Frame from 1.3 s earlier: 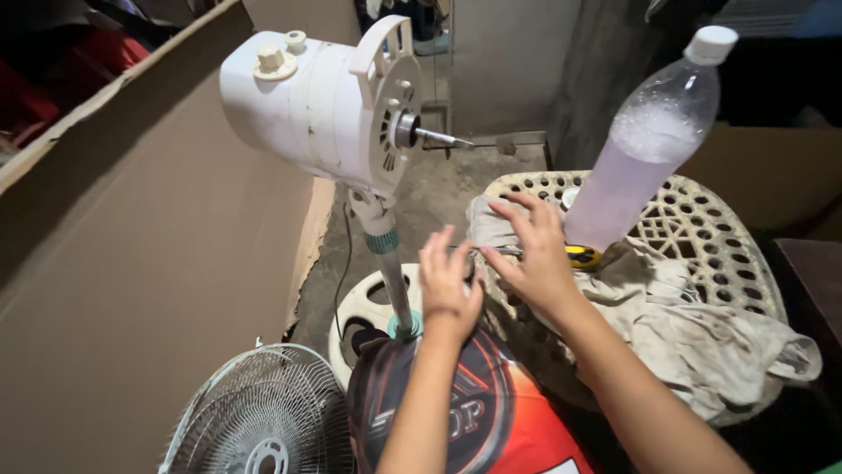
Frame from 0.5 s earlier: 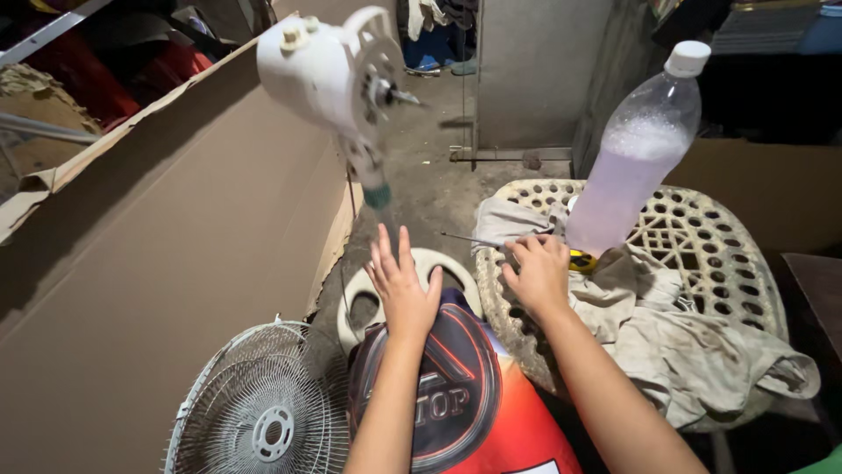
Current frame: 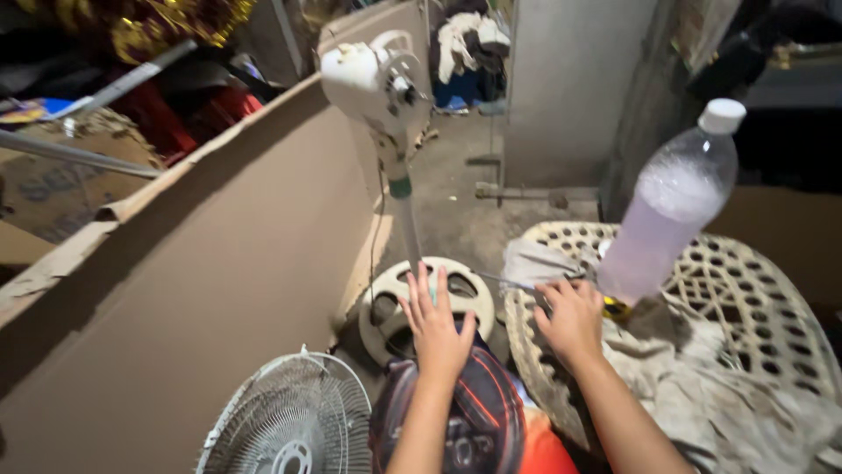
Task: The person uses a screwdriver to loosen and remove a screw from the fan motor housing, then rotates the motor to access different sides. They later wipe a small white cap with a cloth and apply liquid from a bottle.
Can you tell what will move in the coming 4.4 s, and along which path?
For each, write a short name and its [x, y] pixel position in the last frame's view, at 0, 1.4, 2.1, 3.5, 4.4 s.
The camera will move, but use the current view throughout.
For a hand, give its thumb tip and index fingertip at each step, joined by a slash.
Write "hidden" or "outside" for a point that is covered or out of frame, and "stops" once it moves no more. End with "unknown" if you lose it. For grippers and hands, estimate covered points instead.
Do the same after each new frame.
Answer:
white pedestal fan stand with motor: [400, 191] [428, 168] stops
left hand: [474, 313]/[440, 268] [371, 177]/[333, 100] [409, 276]/[403, 263] [550, 341]/[539, 293] [579, 335]/[557, 287]
right hand: [537, 309]/[539, 286] [432, 208]/[442, 129] [525, 317]/[532, 282] [552, 316]/[548, 297] [666, 153]/[704, 123]

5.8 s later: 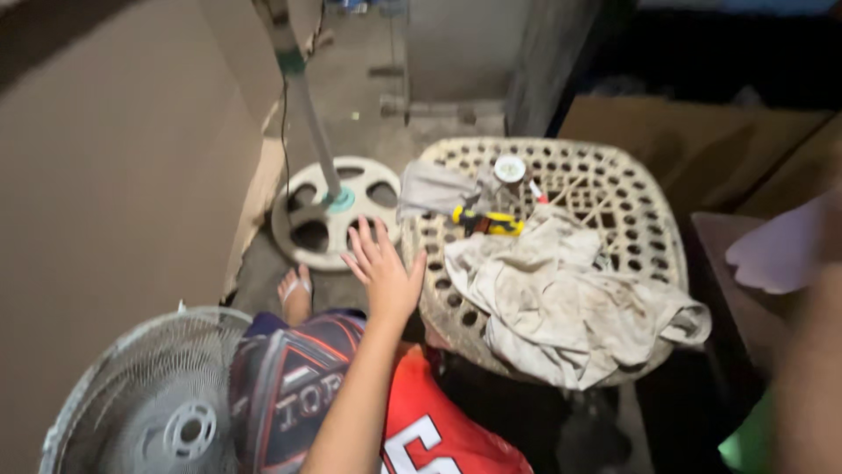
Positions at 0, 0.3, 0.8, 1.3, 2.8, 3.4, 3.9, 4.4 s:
clear plastic bottle of pink liquid: [789, 250] [759, 240] stops
small white round cap: [509, 169] [509, 169] [509, 169] [509, 169] [469, 169] [447, 234] [458, 233] [477, 244]
red and white toothbrush: [538, 194] [538, 194] [538, 194] [538, 194] [575, 156] [542, 183] stops
large stained off-white rag: [566, 300] [566, 300] [566, 300] [566, 300] [566, 300] [569, 284] [659, 224] [698, 196]
left hand: [426, 254]/[377, 220] [424, 261]/[407, 260] [430, 261]/[425, 270] [430, 269]/[419, 280] [468, 177]/[465, 185] [443, 242]/[429, 222] [462, 245]/[444, 222] [482, 250]/[466, 227]
right hand: [768, 144]/[802, 119] [606, 205]/[644, 176] [630, 207]/[670, 192] [625, 213]/[665, 201] [581, 169]/[580, 158] [545, 320]/[519, 293] [662, 176]/[662, 164] [671, 130]/[675, 114]

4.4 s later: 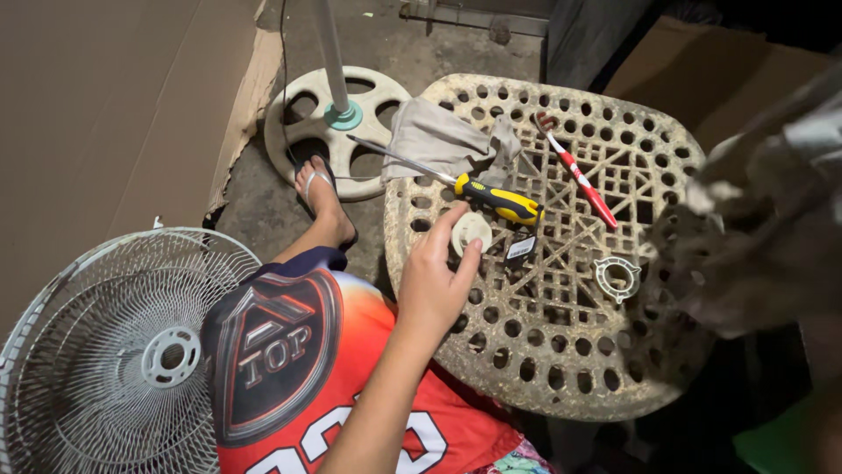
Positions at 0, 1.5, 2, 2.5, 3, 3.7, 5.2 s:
small white round cap: [471, 234] [441, 241] stops
large stained off-white rag: [770, 217] [677, 155] stops
small gray cloth: [441, 141] [666, 162] [655, 184] [619, 191] [564, 200] [566, 149] [495, 194]
yellow and black screwdriver: [470, 188] [490, 202] [511, 124] [538, 118] [523, 102] stops
left hand: [476, 242]/[462, 206] [479, 202]/[487, 171] [501, 144]/[503, 125] [577, 132]/[572, 107] [539, 174]/[553, 145] [453, 89]/[458, 77] [413, 188]/[413, 181]
right hand: [764, 115]/[777, 90] [722, 121]/[695, 114] [722, 168]/[696, 143] [635, 147]/[638, 140] [564, 172]/[573, 153] [645, 170]/[649, 158] [584, 255]/[563, 239]

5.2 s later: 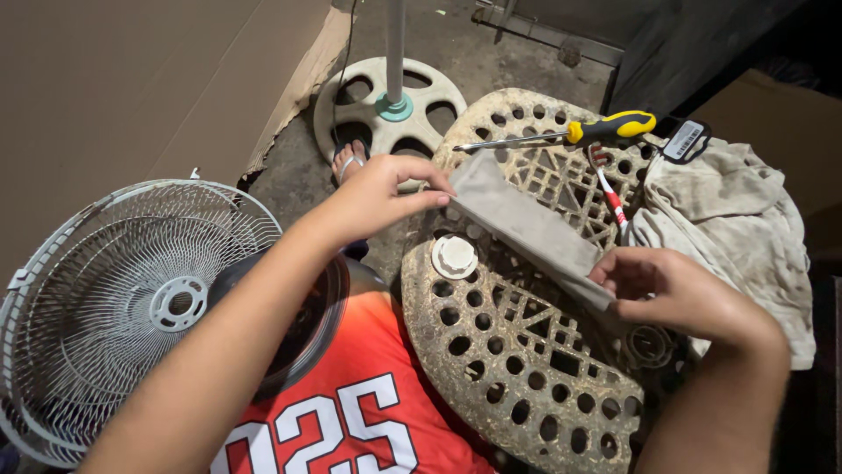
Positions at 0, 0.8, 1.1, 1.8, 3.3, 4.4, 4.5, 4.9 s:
small gray cloth: [530, 226] [505, 209] [513, 208] [581, 230] [549, 218] [378, 221] [331, 220] [386, 222]
left hand: [445, 202]/[447, 195] [570, 286]/[577, 247] [588, 317]/[594, 255] [622, 277]/[645, 218] [519, 229]/[521, 224] [361, 211]/[363, 192] [307, 212]/[316, 196] [350, 219]/[364, 199]
right hand: [614, 312]/[595, 289] [600, 282]/[598, 240] [612, 270]/[613, 252] [688, 242]/[681, 200] [557, 243]/[571, 196] [458, 201]/[474, 167] [539, 200]/[584, 143] outside

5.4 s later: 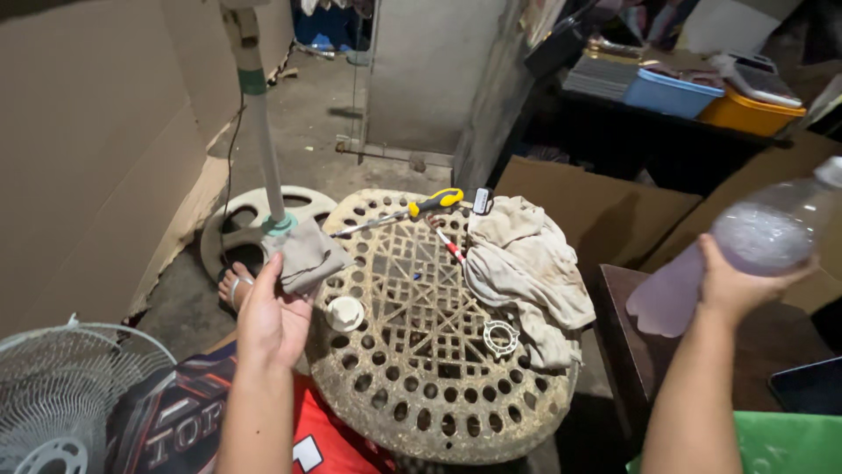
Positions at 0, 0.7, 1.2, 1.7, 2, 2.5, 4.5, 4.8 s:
clear plastic bottle of pink liquid: [737, 257] [432, 223] [274, 325] [278, 302] [289, 287] [289, 284] [655, 295] [646, 272]
small gray cloth: [307, 254] [118, 320] [33, 328] [30, 338] [57, 338] [102, 333] [396, 292] [391, 290]
left hand: [271, 258]/[283, 245] [63, 340]/[87, 321] outside/[26, 342] [10, 364]/[28, 332] [49, 357]/[67, 330] [86, 349]/[116, 333] [368, 287]/[378, 276] [369, 287]/[378, 273]
right hand: [705, 246]/[816, 250] [430, 280]/[409, 169] [267, 365]/[217, 279] [255, 349]/[217, 271] [272, 335]/[238, 262] [269, 327]/[250, 271] [622, 330]/[673, 300] [598, 292]/[648, 252]

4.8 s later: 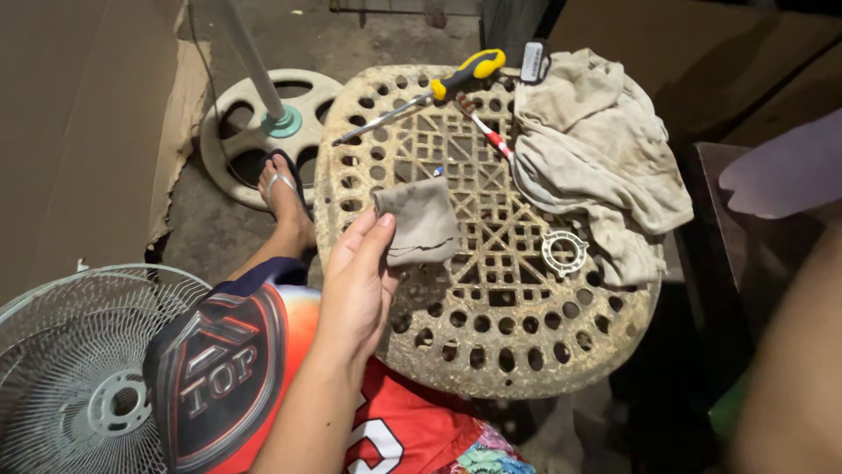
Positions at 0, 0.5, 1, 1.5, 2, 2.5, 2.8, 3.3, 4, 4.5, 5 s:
small gray cloth: [417, 221] [388, 215] [380, 190] [352, 213] [400, 194] [426, 170] [391, 193] [390, 194] [386, 189] [361, 203] [364, 187]
left hand: [387, 221]/[400, 198] [371, 220]/[370, 181] [365, 254]/[329, 213] [363, 255]/[344, 216] [368, 247]/[344, 217] [365, 240]/[340, 212] [363, 241]/[342, 207] [363, 244]/[345, 215] [361, 244]/[343, 216] stops
right hand: [705, 203]/[805, 142] [386, 237]/[374, 168] [388, 196]/[384, 182] [374, 237]/[341, 221] [407, 190]/[406, 179] [453, 142]/[458, 133] [391, 217]/[369, 203] [393, 226]/[355, 216] [377, 228]/[352, 221] [372, 216]/[339, 209] [361, 226]/[336, 210]

